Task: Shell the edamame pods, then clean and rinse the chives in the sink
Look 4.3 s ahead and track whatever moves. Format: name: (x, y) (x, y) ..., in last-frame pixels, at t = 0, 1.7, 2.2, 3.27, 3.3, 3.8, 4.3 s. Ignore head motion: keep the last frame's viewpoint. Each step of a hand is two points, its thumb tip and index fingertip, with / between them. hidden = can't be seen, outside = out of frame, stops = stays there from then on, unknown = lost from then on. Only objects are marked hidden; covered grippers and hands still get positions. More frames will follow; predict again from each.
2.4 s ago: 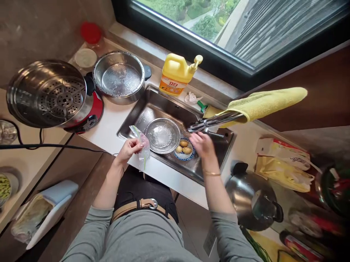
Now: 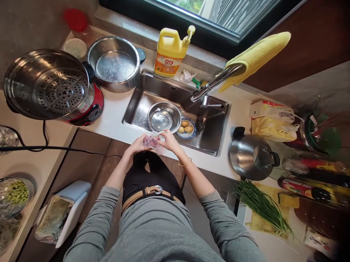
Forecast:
clear plastic bag of meat: (153, 142) (229, 167) outside outside outside outside outside
right hand: (156, 141)/(155, 136) (204, 162)/(207, 156) (228, 207)/(248, 209) outside outside outside outside

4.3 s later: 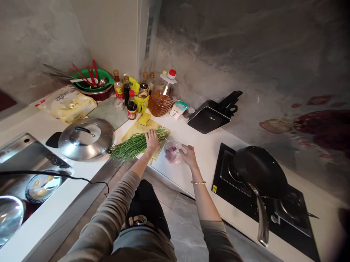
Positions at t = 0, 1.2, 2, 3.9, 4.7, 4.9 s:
clear plastic bag of meat: (173, 154) (170, 145) hidden hidden hidden hidden
bunch of green chives: (138, 143) (134, 135) (140, 147) outside (13, 238) (15, 236)
left hand: (160, 143)/(156, 131) (123, 130)/(128, 128) (119, 134)/(120, 131) (5, 237)/outside (23, 222)/(21, 212) (25, 220)/(24, 210)
right hand: (179, 148)/(181, 146) (127, 128)/(128, 124) (145, 128)/(147, 128) (7, 227)/(5, 221) unknown

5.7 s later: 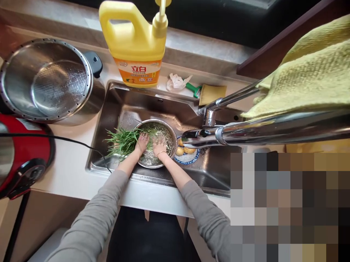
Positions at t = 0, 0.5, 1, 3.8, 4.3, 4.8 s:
blue-patterned plate of small potatoes: (187, 151) (187, 151) (190, 151) (191, 143) stops
left hand: (145, 142)/(149, 136) (155, 150)/(160, 141) (156, 156)/(159, 145) (153, 148)/(153, 139) (147, 143)/(149, 142) (148, 140)/(147, 142)
right hand: (155, 146)/(155, 139) (164, 149)/(162, 142) (179, 151)/(180, 143) (156, 148)/(155, 144) (153, 147)/(154, 145) (155, 140)/(155, 142)

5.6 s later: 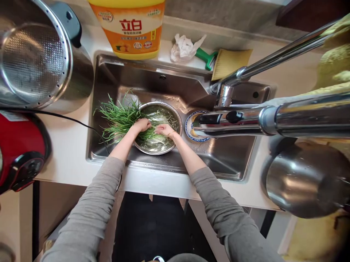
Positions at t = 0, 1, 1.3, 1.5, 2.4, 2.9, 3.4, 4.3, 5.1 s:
single chive stalk: hidden hidden hidden hidden hidden (159, 124) (157, 136) (175, 133) (156, 132)
left hand: (150, 127)/(149, 128) (152, 128)/(151, 128) (151, 129)/(149, 129) (150, 129)/(149, 130) (151, 128)/(151, 130) (153, 126)/(153, 129) (151, 125)/(151, 130) (158, 125)/(156, 122) (154, 135)/(153, 136)
right hand: (153, 131)/(156, 131) (153, 125)/(156, 129) (149, 129)/(153, 130) (149, 129)/(153, 130) (152, 131)/(154, 131) (157, 124)/(156, 127) (154, 133)/(156, 134) (173, 125)/(174, 125) (157, 132)/(158, 131)

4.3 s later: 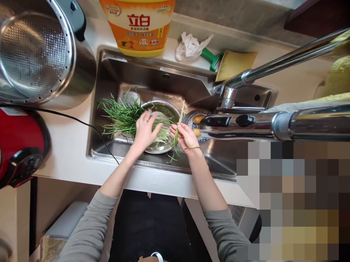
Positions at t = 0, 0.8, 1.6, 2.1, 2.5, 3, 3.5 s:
single chive stalk: (177, 132) (158, 131) (160, 131) (162, 132) (161, 131) (164, 126) hidden
left hand: (160, 124)/(158, 121) (156, 134)/(156, 135) (154, 133)/(154, 138) (161, 132)/(154, 136) (160, 130)/(154, 138) (137, 130)/(136, 135) (143, 134)/(147, 135)
right hand: (175, 124)/(176, 125) (160, 131)/(160, 130) (159, 130)/(159, 129) (160, 130)/(161, 129) (161, 129)/(163, 128) (195, 117)/(192, 120) (163, 128)/(166, 122)

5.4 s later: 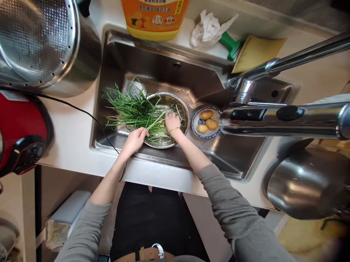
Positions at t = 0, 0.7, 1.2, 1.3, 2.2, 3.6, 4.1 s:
left hand: (146, 131)/(147, 137) (165, 132)/(164, 139) (127, 128)/(128, 129) (136, 125)/(136, 127) (167, 124)/(166, 127) (160, 122)/(158, 125) (166, 120)/(163, 117)
right hand: (168, 116)/(166, 116) (187, 97)/(186, 101) unknown

